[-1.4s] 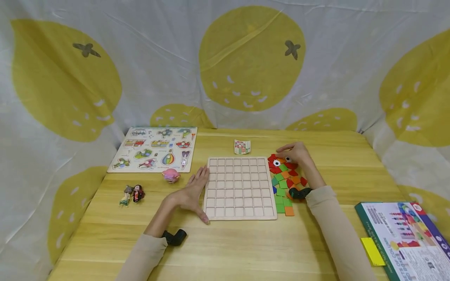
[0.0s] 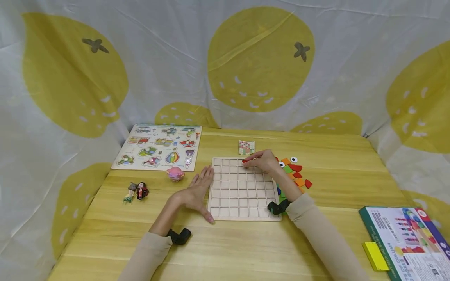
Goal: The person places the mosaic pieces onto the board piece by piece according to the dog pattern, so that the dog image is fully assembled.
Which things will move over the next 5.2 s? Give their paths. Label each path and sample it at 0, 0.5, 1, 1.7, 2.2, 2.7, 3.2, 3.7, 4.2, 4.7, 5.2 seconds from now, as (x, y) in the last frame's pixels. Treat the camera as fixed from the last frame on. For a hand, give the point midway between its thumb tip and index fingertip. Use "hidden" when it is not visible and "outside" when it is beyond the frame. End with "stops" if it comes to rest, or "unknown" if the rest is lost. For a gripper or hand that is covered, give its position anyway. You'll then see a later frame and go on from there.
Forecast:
orange square tile: (285, 161) (285, 161) (285, 161) (287, 161) (285, 157) (258, 156) (235, 161) stops
right hand: (241, 163) (236, 162) (237, 162) (284, 159) (280, 158) (256, 158) (231, 162) (230, 163) (244, 155) (276, 158) (273, 158)

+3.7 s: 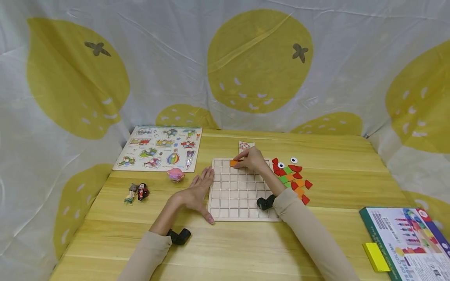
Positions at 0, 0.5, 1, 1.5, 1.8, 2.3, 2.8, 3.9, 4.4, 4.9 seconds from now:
red quarter-circle tile: (275, 161) (275, 161) (275, 161) (276, 161) (278, 158) (280, 156) (260, 156) (226, 164) stops
right hand: (229, 163) (244, 155) (276, 159) (273, 159) (275, 157) (275, 158) (256, 157) (232, 157) (294, 166) (292, 169)

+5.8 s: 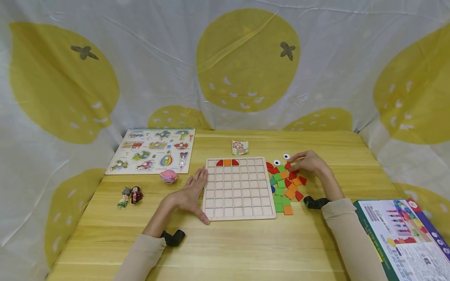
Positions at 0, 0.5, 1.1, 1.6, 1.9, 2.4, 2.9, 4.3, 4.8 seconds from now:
red quarter-circle tile: (288, 165) (288, 163) (214, 169) stops
green square tile: (281, 168) (281, 168) (281, 168) (281, 168) (281, 168) (281, 168) (282, 167) (213, 177) (210, 177)
right hand: (284, 166) (285, 164) (212, 169) (207, 170) (207, 171) (258, 158) (281, 165) (210, 178) (209, 177)

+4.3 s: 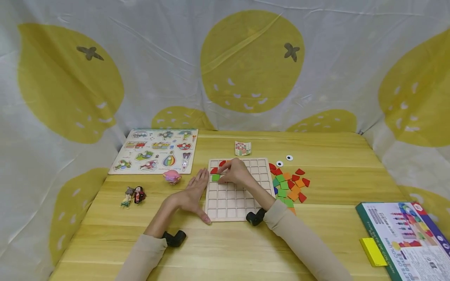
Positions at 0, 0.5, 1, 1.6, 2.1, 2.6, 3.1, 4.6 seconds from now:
red quarter-circle tile: (278, 172) (278, 172) (278, 172) (282, 171) (281, 171) (279, 172) (251, 176) (212, 186)
right hand: (213, 179) (212, 177) (276, 170) (279, 171) (278, 172) (277, 173) (246, 177) (255, 170)

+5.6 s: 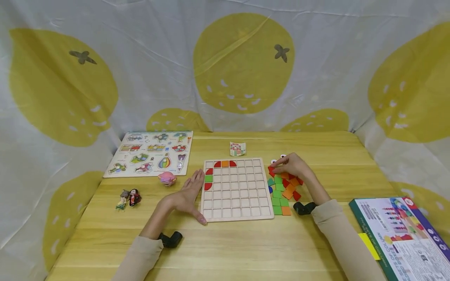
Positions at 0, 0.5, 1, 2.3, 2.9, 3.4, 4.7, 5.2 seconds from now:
round white eye tile: (274, 162) (274, 162) (274, 163) (217, 171) stops
right hand: (269, 169) (268, 162) (270, 164) (212, 172) (219, 168) (271, 171) (269, 167) (270, 167)

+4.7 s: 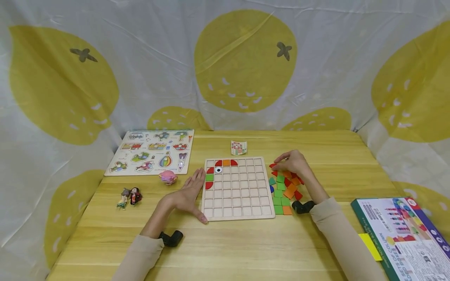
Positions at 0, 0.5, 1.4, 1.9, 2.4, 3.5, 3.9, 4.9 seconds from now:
red quarter-circle tile: (274, 166) (275, 165) (218, 177) stops
red triangle tile: hidden (275, 173) (275, 173) (275, 173) (275, 174) (228, 170) stops
right hand: (270, 166) (272, 166) (214, 178) (222, 173) (273, 174) (225, 172) (222, 172) (282, 159)

